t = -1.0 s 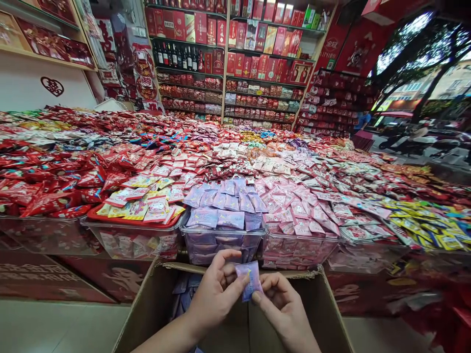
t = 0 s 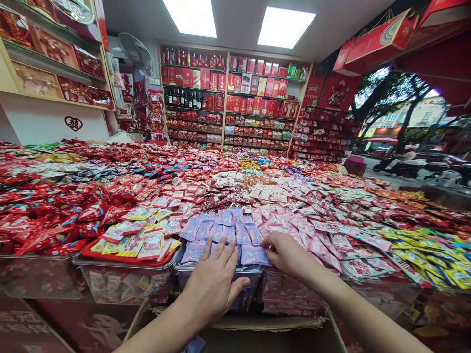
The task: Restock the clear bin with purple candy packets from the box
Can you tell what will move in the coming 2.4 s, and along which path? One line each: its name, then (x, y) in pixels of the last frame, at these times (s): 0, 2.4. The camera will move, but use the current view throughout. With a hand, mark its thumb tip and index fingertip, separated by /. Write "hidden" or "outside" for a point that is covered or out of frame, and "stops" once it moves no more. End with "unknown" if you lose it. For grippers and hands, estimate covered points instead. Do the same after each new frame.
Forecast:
left hand: (249, 280)/(243, 251) outside/(244, 336)
right hand: (269, 250)/(260, 250) outside

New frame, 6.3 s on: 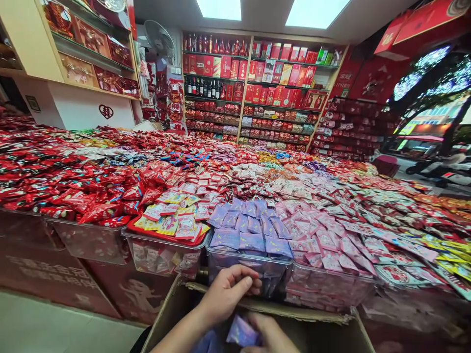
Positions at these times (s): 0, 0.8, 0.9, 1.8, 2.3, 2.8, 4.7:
purple candy packet: (242, 332) (274, 299) (275, 301) (280, 306) (303, 247) (274, 203) (276, 210)
left hand: (256, 279)/(259, 279) (268, 283)/(274, 284) (270, 285)/(272, 287) (274, 302)/(259, 300) (269, 305)/(266, 312) (268, 310)/(267, 315) (263, 288)/(267, 296)
right hand: (248, 342)/(250, 333) (286, 315)/(277, 300) (288, 319)/(278, 305) (294, 306)/(293, 305) (317, 247)/(314, 238) (274, 194)/(270, 196) (261, 337)/(262, 329)

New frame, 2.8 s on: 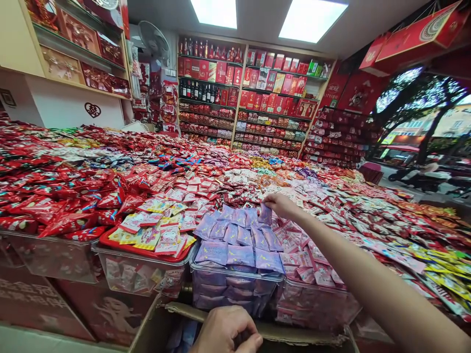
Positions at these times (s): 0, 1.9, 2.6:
purple candy packet: hidden outside (268, 326)
left hand: (258, 339)/(256, 344) (252, 315)/(256, 322) (265, 335)/(266, 325)
right hand: (266, 203)/(262, 205) outside (282, 344)/(278, 323)

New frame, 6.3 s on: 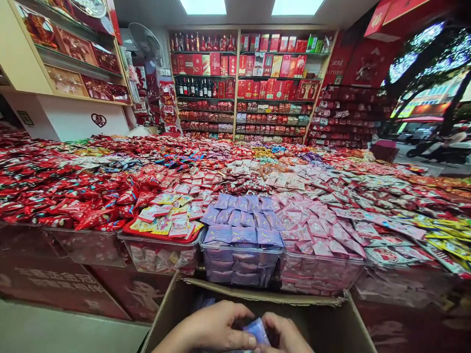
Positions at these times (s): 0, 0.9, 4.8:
purple candy packet: (257, 333) (288, 307) hidden
left hand: (258, 344)/(260, 328) (286, 319)/(279, 328) (265, 318)/(264, 335)

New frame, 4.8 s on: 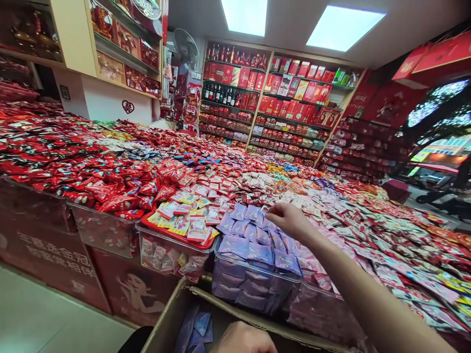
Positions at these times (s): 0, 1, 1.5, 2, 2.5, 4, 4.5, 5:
purple candy packet: hidden (282, 312) (281, 317) (277, 327) (285, 222) (291, 224) stops
left hand: (279, 350)/outside (267, 289)/(273, 300) (282, 318)/(270, 282) (276, 327)/(272, 293) (271, 330)/(279, 313) unknown
right hand: (267, 221)/(269, 225) (301, 329)/(289, 315) (294, 335)/(290, 321) (293, 342)/(293, 348) (294, 227)/(299, 232) unknown

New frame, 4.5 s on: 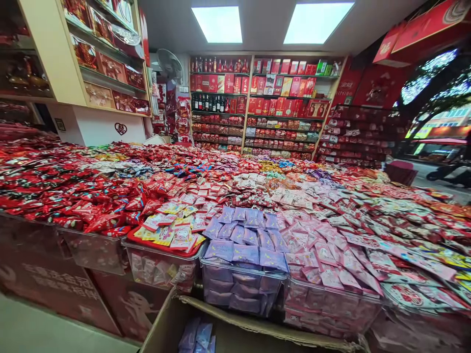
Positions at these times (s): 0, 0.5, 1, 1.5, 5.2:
purple candy packet: hidden outside (268, 345) (270, 338) hidden

